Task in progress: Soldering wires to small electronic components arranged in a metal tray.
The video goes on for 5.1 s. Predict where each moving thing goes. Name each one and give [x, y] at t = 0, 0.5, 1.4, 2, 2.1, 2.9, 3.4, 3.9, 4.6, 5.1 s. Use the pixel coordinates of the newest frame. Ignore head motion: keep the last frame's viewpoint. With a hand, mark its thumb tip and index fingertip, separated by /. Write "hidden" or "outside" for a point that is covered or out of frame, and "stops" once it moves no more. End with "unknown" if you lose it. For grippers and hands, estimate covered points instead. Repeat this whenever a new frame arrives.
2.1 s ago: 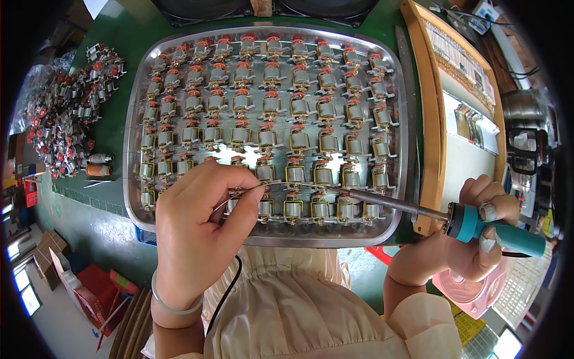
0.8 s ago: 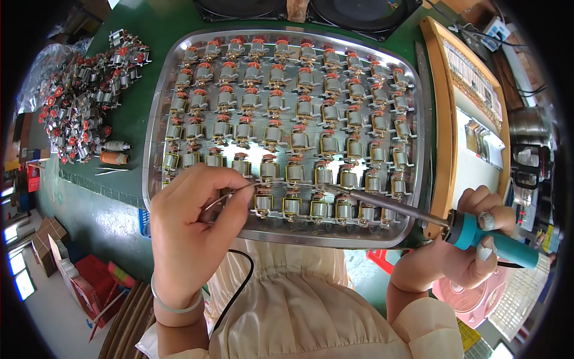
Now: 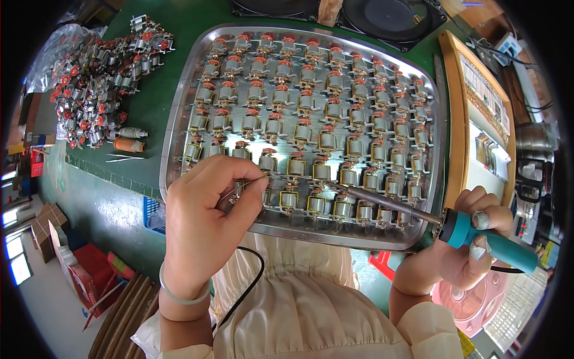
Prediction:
teal-handled soldering iron: [450, 225] [457, 227] [434, 223] [432, 222] [432, 222] [436, 229] [411, 222] [416, 222] [444, 215] [444, 216]
thin silver solder wire: [272, 176] [260, 174] [243, 173] [246, 177] [245, 176] [221, 173] [220, 174] [214, 175] [247, 177] [249, 180]
left hand: [255, 186]/[250, 180] [243, 187]/[237, 181] [227, 185]/[221, 180] [230, 186]/[226, 182] [230, 187]/[225, 182] [206, 186]/[200, 181] [205, 185]/[201, 181] [203, 187]/[197, 182] [232, 186]/[229, 180] [233, 191]/[230, 185]
right hand: [479, 244]/[479, 219] [483, 247]/[484, 224] [466, 243]/[465, 216] unknown

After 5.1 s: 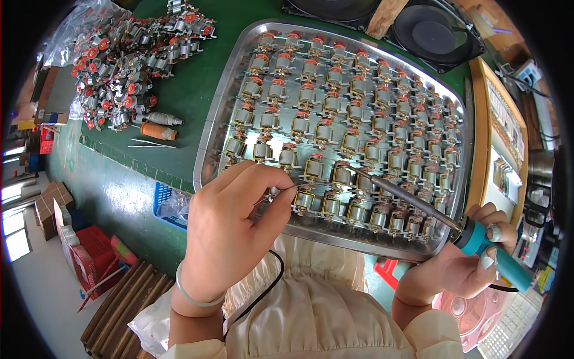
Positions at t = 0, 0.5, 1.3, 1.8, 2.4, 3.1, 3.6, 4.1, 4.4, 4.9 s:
teal-handled soldering iron: [468, 234] [451, 242] [430, 223] [430, 225] [425, 230] [405, 214] [419, 213] [415, 209] [412, 209] [399, 213]
thin silver solder wire: [300, 184] [225, 169] [240, 164] [243, 167] [218, 160] [221, 164] [209, 162] [224, 161] [221, 163] [194, 159]
left hand: [281, 193]/[280, 187] [209, 182]/[202, 177] [227, 174]/[223, 169] [229, 176]/[225, 172] [203, 174]/[199, 168] [207, 175]/[202, 171] [195, 175]/[189, 169] [212, 172]/[207, 167] [210, 174]/[204, 168] [182, 173]/[177, 167]
right hand: [491, 255]/[491, 233] [478, 263]/[483, 240] [459, 248]/[462, 218] [461, 247]/[462, 220] [458, 257]/[461, 226] [439, 238]/[438, 205] [460, 225]/[455, 201] [450, 223]/[450, 196] [448, 218]/[449, 196] [437, 236]/[439, 203]

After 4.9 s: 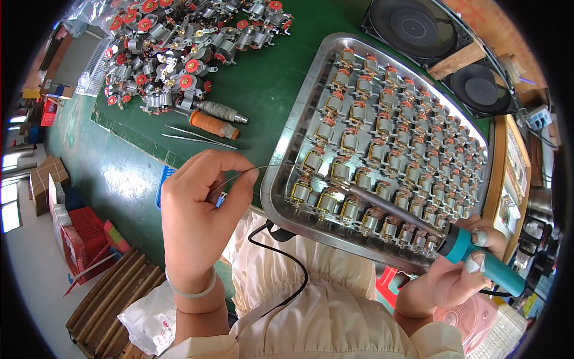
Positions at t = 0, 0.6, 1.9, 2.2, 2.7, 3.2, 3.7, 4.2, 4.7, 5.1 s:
teal-handled soldering iron: [452, 241] [438, 230] [444, 229] [444, 230] [495, 254] [515, 261] [505, 267] [505, 264] [504, 265] [508, 272]
thin silver solder wire: [263, 167] [263, 167] [263, 167] [258, 156] [291, 253] [493, 199] [466, 195] [465, 194] [467, 196] [461, 187]
left hand: [245, 180]/[241, 173] [250, 179]/[246, 172] [249, 177]/[245, 173] [241, 173]/[231, 167] [283, 255]/[261, 249] [485, 196]/[485, 193] [459, 188]/[460, 186] [458, 190]/[460, 188] [460, 190]/[463, 191] [453, 181]/[455, 180]
right hand: [478, 259]/[478, 236] [463, 248]/[464, 222] [476, 243]/[471, 223] [476, 243]/[470, 225] [510, 269]/[510, 251] [523, 277]/[525, 266] [515, 275]/[517, 266] [515, 273]/[517, 265] [514, 273]/[517, 264] [517, 281]/[519, 272]

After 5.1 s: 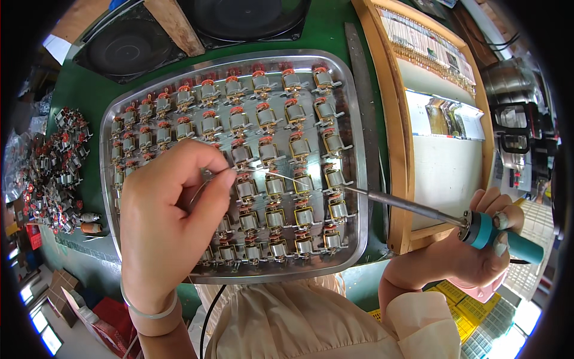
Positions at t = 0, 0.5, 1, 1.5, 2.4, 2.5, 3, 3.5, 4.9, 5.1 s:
teal-handled soldering iron: [474, 228] [447, 230] [446, 228] [450, 231] [453, 232] [454, 232] [444, 230] [461, 234] [414, 250] [400, 244]
thin silver solder wire: [251, 170] [248, 178] [250, 179] [243, 180] [234, 179] [225, 180] [225, 184] [220, 185] [190, 190] [190, 192]
left hand: [224, 175]/[216, 176] [223, 185]/[215, 184] [225, 186]/[216, 185] [220, 186]/[213, 187] [211, 188]/[204, 189] [200, 190]/[192, 189] [202, 192]/[195, 194] [197, 194]/[190, 194] [171, 200]/[164, 201] [176, 201]/[168, 203]
right hand: [498, 241]/[499, 220] [474, 245]/[482, 222] [475, 240]/[479, 220] [479, 243]/[481, 223] [480, 247]/[484, 224] [482, 249]/[485, 225] [473, 243]/[478, 224] [486, 253]/[488, 228] [446, 280]/[457, 243] [432, 274]/[446, 237]

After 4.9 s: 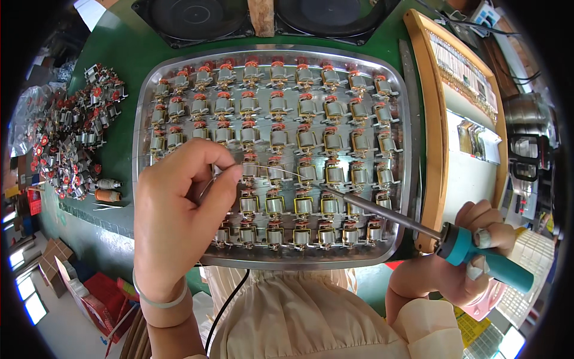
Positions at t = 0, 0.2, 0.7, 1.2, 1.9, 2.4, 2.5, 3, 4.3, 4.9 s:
teal-handled soldering iron: [451, 242] [442, 236] [439, 235] [423, 241] [425, 237] [393, 234] [392, 233] [390, 231] [373, 238] [359, 232]
thin silver solder wire: [254, 164] [252, 166] [254, 171] [221, 174] [215, 172] [197, 172] [197, 173] [192, 175] [174, 176] [174, 178]
left hand: [229, 172]/[221, 172] [233, 174]/[225, 174] [232, 177]/[224, 178] [200, 178]/[193, 178] [194, 181]/[185, 180] [179, 180]/[172, 180] [180, 181]/[172, 180] [176, 182]/[168, 182] [160, 184]/[153, 185] [161, 186]/[154, 186]
right hand: [477, 267]/[483, 239] [468, 260]/[477, 233] [461, 256]/[474, 232] [453, 266]/[459, 236] [447, 256]/[466, 232] [426, 260]/[433, 227] [426, 259]/[432, 225] [423, 257]/[428, 224] [406, 270]/[416, 233] [398, 260]/[401, 223]

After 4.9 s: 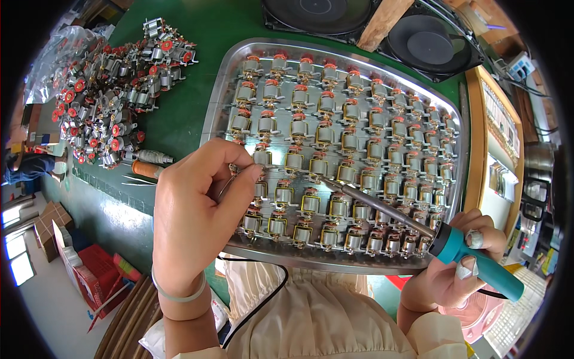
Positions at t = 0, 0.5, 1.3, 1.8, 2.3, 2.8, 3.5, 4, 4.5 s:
teal-handled soldering iron: [443, 241] [442, 240] [469, 248] [463, 247] [460, 244] [468, 248] [452, 253] [433, 238] [432, 235]
thin silver solder wire: [270, 166] [271, 165] [283, 165] [281, 164] [281, 165] [285, 165] [239, 159] [251, 161] [251, 162]
left hand: [249, 172]/[240, 170] [252, 171]/[243, 168] [259, 173]/[252, 171] [259, 171]/[252, 170] [259, 171]/[252, 171] [260, 173]/[253, 172] [219, 167]/[213, 166] [232, 168]/[224, 166] [233, 169]/[225, 166]
right hand: [472, 262]/[470, 237] [469, 262]/[470, 236] [491, 269]/[493, 247] [490, 273]/[489, 247] [487, 273]/[487, 242] [488, 267]/[491, 248] [474, 280]/[479, 251] [458, 261]/[468, 232] [457, 262]/[463, 228]

